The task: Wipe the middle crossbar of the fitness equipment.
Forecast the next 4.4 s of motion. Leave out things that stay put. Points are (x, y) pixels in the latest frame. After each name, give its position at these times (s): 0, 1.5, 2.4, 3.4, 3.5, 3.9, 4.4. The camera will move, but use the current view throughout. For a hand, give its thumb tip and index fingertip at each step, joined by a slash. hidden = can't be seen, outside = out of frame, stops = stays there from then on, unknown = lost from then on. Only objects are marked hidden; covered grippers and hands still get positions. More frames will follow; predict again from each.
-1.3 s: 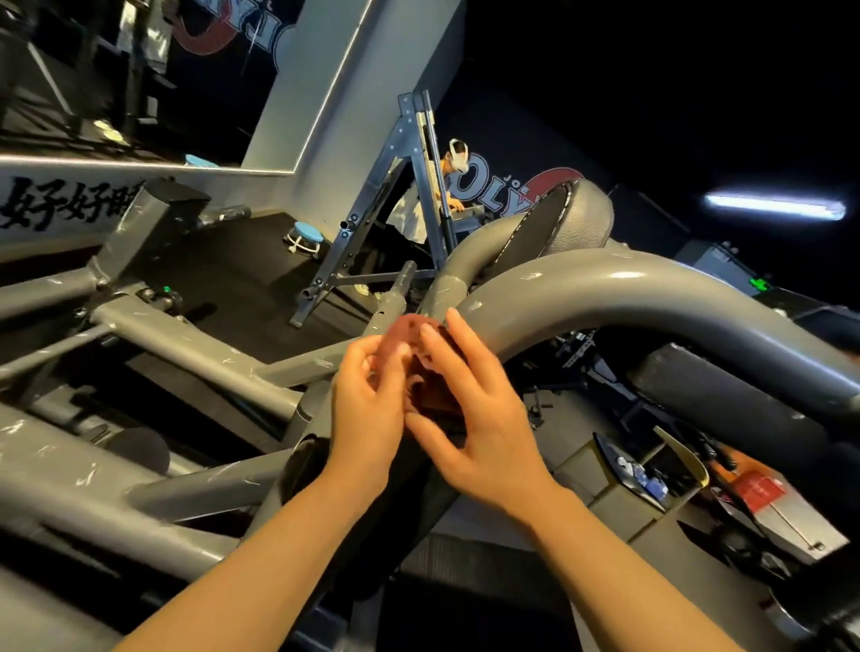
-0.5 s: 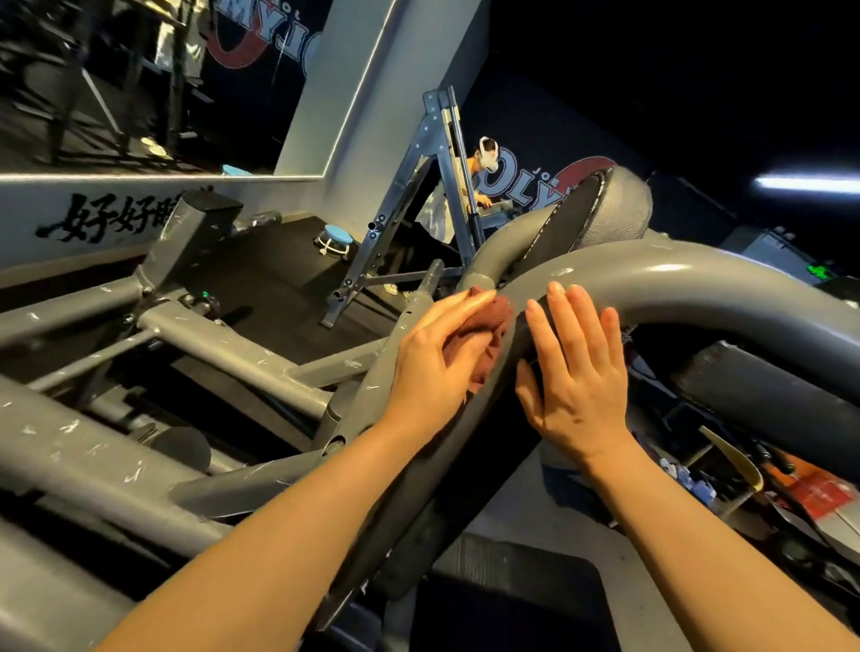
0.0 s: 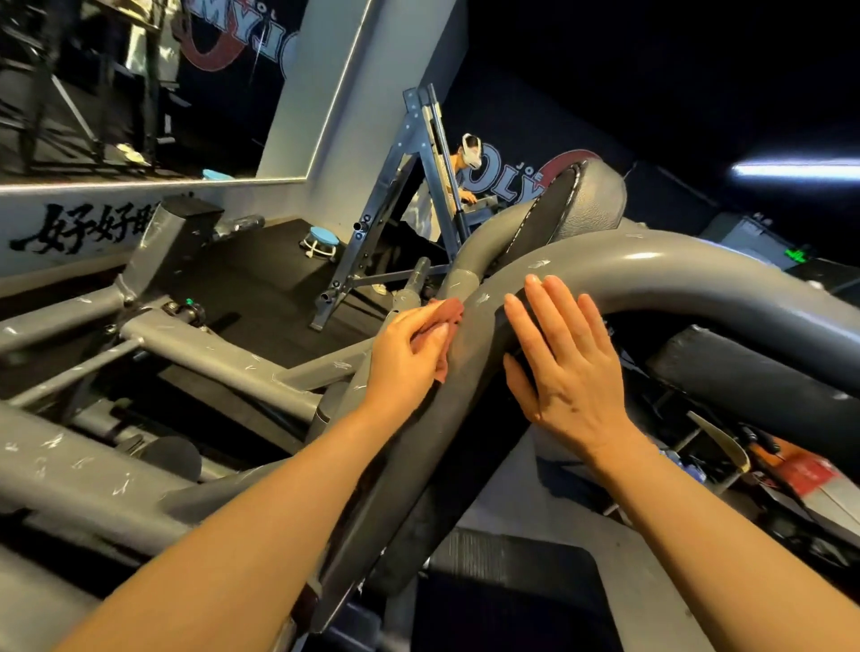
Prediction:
reddish-brown cleaning cloth: (442, 331) (484, 299) (536, 276) (561, 267) (528, 284) (576, 263) (480, 371)
left hand: (442, 324)/(451, 295) (485, 281)/(491, 250) (530, 279)/(540, 227) (571, 287)/(583, 238) (540, 312)/(543, 263) (578, 296)/(582, 228) (476, 392)/(480, 329)
right hand: (510, 341)/(515, 287) (594, 307)/(580, 248) (605, 310)/(590, 249) (628, 318)/(626, 266) (625, 319)/(626, 265) (610, 309)/(623, 250) (551, 424)/(559, 364)

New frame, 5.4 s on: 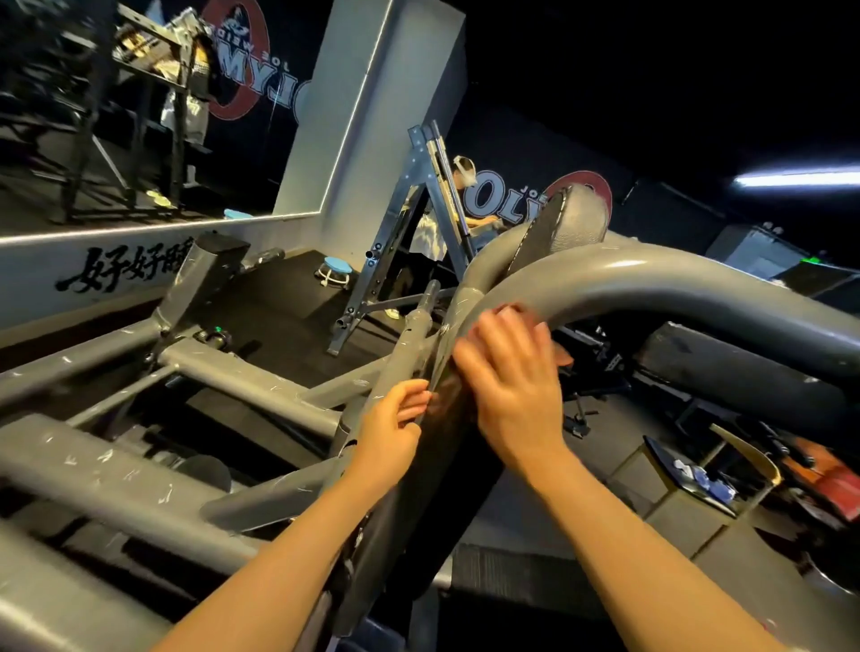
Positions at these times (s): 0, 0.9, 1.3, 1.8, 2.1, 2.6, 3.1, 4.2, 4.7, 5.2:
reddish-brown cleaning cloth: (521, 329) (555, 263) (645, 250) (690, 246) (760, 272) (738, 277) (682, 256) outside (828, 319) outside
left hand: (405, 433)/(428, 387) (482, 325)/(485, 292) (589, 284)/(583, 250) (681, 288)/(673, 262) (734, 314)/(734, 290) (696, 309)/(700, 279) (603, 310)/(636, 275) (735, 338)/(767, 309) (767, 357)/(812, 320) (770, 361)/(804, 324)
right hand: (479, 365)/(467, 333) (542, 272)/(547, 245) (660, 230)/(643, 223) (705, 249)/(677, 234) (766, 273)/(737, 266) (744, 271)/(725, 279) (702, 234)/(673, 229) outside (844, 302)/(789, 285) outside

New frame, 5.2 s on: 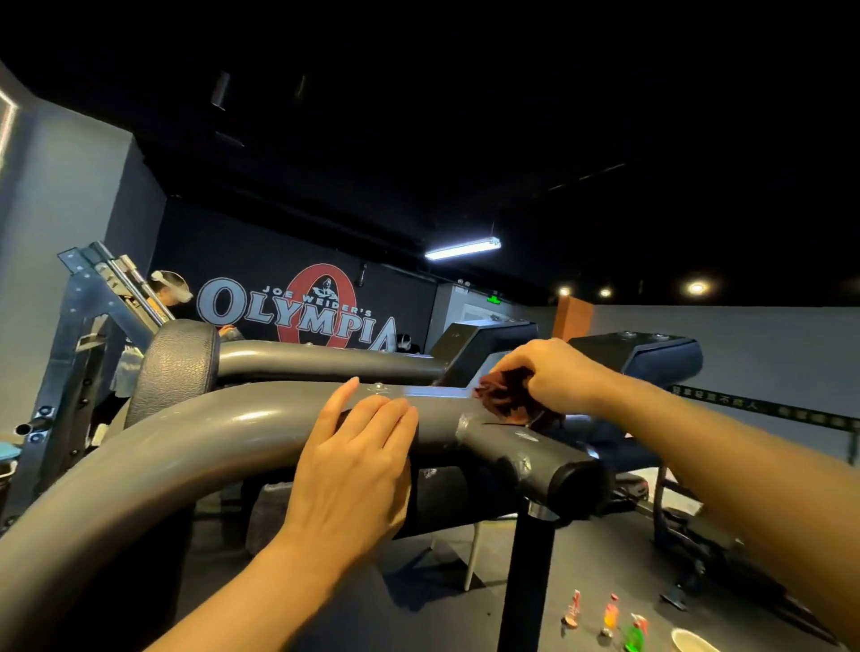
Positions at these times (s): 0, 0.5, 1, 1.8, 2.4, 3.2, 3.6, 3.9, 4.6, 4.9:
reddish-brown cleaning cloth: (507, 397) (496, 389) (531, 433) (527, 426) (497, 401) (540, 403) (557, 403) (562, 407) (596, 344) (589, 358)
left hand: (394, 472)/(405, 424) (453, 422)/(461, 425) (474, 445)/(451, 435) (494, 441)/(472, 418) (452, 447)/(453, 440) (502, 387)/(513, 386) (501, 385)/(511, 385) (501, 383)/(511, 386) (557, 389)/(551, 388) (570, 398)/(553, 387)
right hand: (534, 379)/(484, 375) (516, 392)/(475, 377) (555, 433)/(511, 427) (549, 426)/(500, 418) (521, 419)/(483, 395) (548, 395)/(511, 378) (563, 397)/(521, 379) (570, 402)/(527, 385) (581, 374)/(561, 353) (591, 384)/(568, 359)

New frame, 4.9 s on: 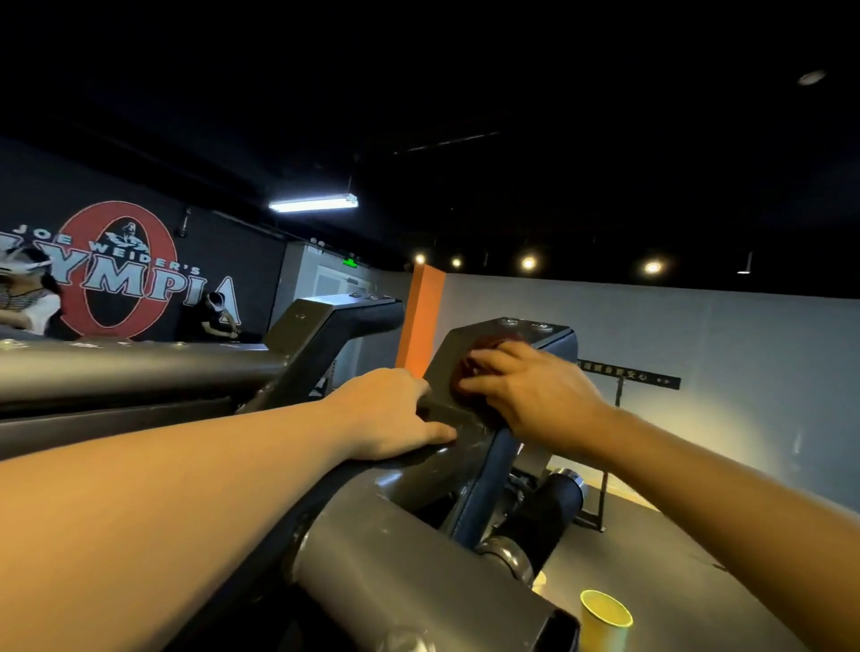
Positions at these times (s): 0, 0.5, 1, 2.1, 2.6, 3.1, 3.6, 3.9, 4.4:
reddish-brown cleaning cloth: (478, 363) (486, 347) (509, 347) (498, 365) (439, 395) (411, 406) (409, 459) (489, 318) (433, 396)
left hand: (459, 426)/(434, 403) (466, 414)/(450, 387) (468, 384)/(471, 337) (468, 355)/(513, 327) (355, 402)/(367, 387) (341, 415)/(356, 417) (368, 471)/(368, 438) (432, 436)/(435, 395) (416, 422)/(424, 398)
right hand: (482, 398)/(452, 364) (471, 401)/(446, 363) (493, 341)/(486, 320) (495, 382)/(510, 299) (434, 412)/(422, 366) (420, 420)/(387, 394) (432, 471)/(379, 442) (489, 358)/(466, 317) (451, 407)/(419, 383)

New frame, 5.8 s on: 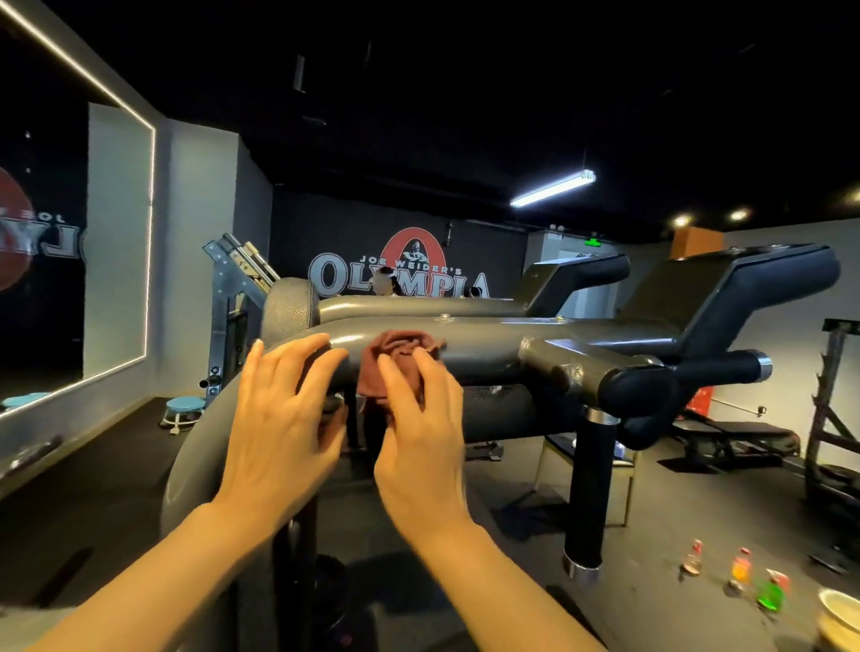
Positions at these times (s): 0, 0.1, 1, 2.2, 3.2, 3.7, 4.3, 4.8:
reddish-brown cleaning cloth: (396, 363) (389, 367) (466, 359) (443, 395) (168, 532) (166, 427) outside hidden
left hand: (339, 420)/(341, 355) (319, 428)/(316, 363) (376, 443)/(391, 375) (362, 470)/(373, 399) (126, 563)/(141, 512) (165, 455)/(166, 412) outside unknown
right hand: (392, 409)/(389, 352) (403, 405)/(398, 348) (454, 392)/(481, 349) (447, 439)/(442, 386) (159, 601)/(137, 547) (190, 549)/(205, 489) outside unknown

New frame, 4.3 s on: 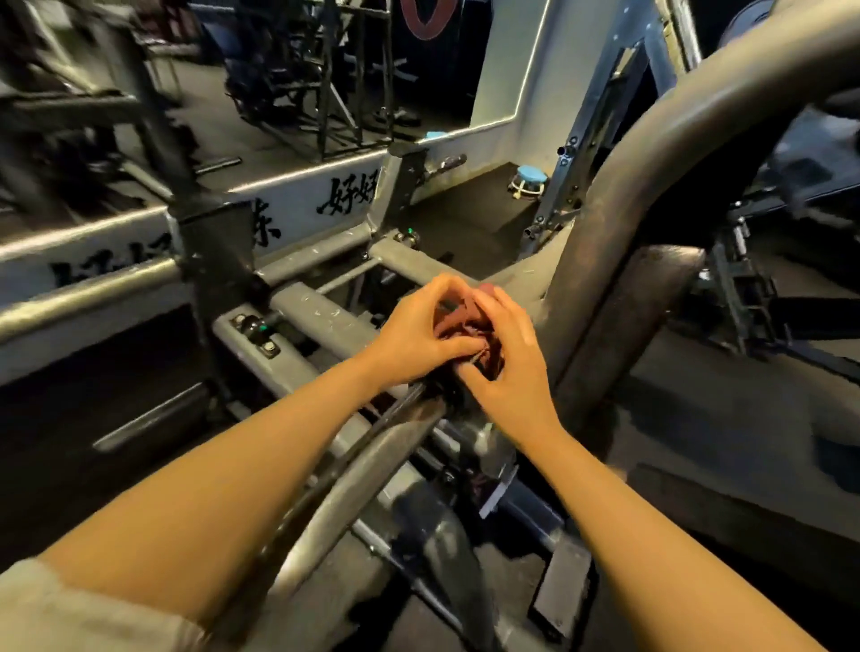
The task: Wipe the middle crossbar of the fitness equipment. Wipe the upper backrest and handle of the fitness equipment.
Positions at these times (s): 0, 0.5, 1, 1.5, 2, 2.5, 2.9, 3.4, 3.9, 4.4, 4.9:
reddish-brown cleaning cloth: (468, 329) (318, 515) (295, 517) (246, 546) (347, 374) (305, 469) outside outside outside outside (422, 416)
left hand: (484, 342)/(471, 306) (219, 607)/(223, 567) (190, 640)/(207, 617) (236, 549)/(287, 505) (343, 376)/(343, 347) (291, 480)/(323, 460) outside outside outside (305, 503)/(335, 511) (417, 371)/(452, 353)
right hand: (467, 362)/(470, 293) (303, 532)/(299, 485) (291, 524)/(287, 479) (228, 566)/(249, 516) (355, 493)/(386, 481) (273, 563)/(294, 601) outside outside outside (205, 645)/outside (397, 433)/(423, 440)

